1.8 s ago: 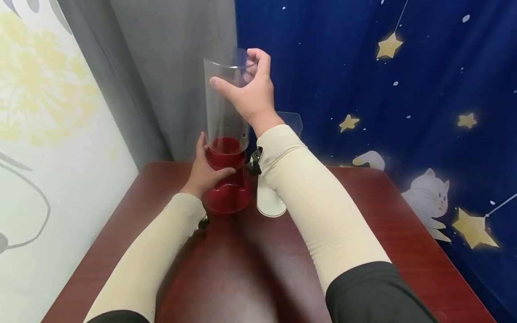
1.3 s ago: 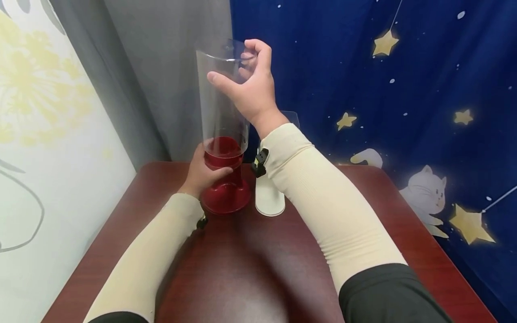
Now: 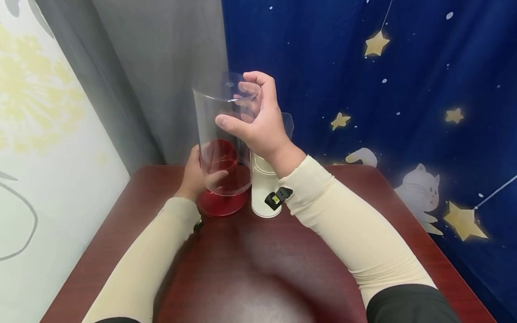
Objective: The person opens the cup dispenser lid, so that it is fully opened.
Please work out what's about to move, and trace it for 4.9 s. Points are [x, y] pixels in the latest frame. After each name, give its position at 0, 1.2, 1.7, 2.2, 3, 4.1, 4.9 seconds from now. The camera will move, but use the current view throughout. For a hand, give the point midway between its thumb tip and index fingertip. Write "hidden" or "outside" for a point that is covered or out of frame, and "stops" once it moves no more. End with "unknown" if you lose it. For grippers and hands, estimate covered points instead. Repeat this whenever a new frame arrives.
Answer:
round clear dispenser cover: [227, 134] [254, 161] [273, 170] [293, 176] [305, 179] [307, 176] [305, 175]
right hand: [228, 95] [259, 129] [280, 140] [299, 154] [316, 161] [312, 158] [310, 159]

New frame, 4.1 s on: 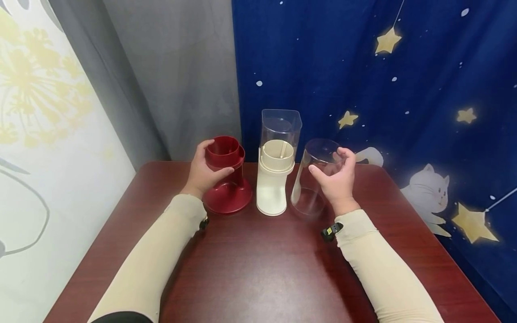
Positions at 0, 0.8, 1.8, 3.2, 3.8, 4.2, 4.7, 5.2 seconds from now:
left hand: [218, 154] [218, 154] [218, 154] [217, 151] [233, 134] [252, 139] [257, 139] [265, 150]
right hand: [321, 158] [318, 159] [323, 143] [301, 102] [288, 103] [281, 110] [274, 121] [275, 123]

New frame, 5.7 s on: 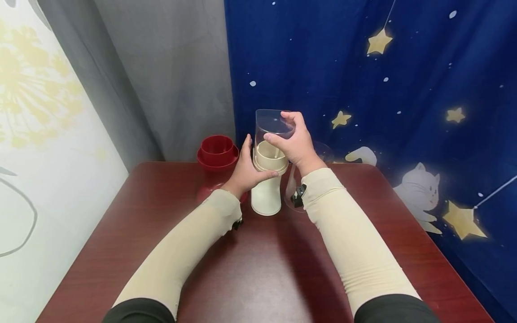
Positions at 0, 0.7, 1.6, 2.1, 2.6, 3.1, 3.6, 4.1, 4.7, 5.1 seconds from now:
D-shaped clear dispenser cover: [274, 140] [273, 140] [273, 140] [273, 141] [273, 140] [272, 141] [273, 140] [273, 140] [273, 140] [285, 121]
right hand: [270, 124] [271, 124] [270, 127] [269, 128] [270, 126] [269, 127] [270, 128] [271, 125] [272, 125] [287, 102]

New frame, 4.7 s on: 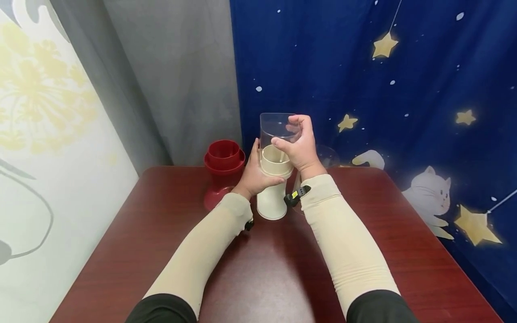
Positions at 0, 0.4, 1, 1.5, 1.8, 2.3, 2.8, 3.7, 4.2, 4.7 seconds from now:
D-shaped clear dispenser cover: [279, 144] [289, 125] [301, 125] [306, 129] [304, 132] [306, 140] [307, 150] [316, 167] [320, 174] [326, 180]
right hand: [277, 129] [292, 106] [311, 106] [317, 111] [318, 114] [319, 122] [320, 130] [328, 145] [334, 154] [340, 162]

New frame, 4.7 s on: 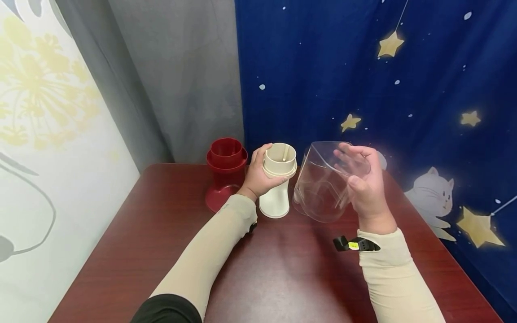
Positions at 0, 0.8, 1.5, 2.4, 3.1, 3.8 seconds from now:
D-shaped clear dispenser cover: [330, 180] [344, 190] [353, 199] [358, 198] [354, 196] [350, 194]
right hand: [344, 162] [355, 173] [361, 182] [367, 187] [362, 180] [357, 178]

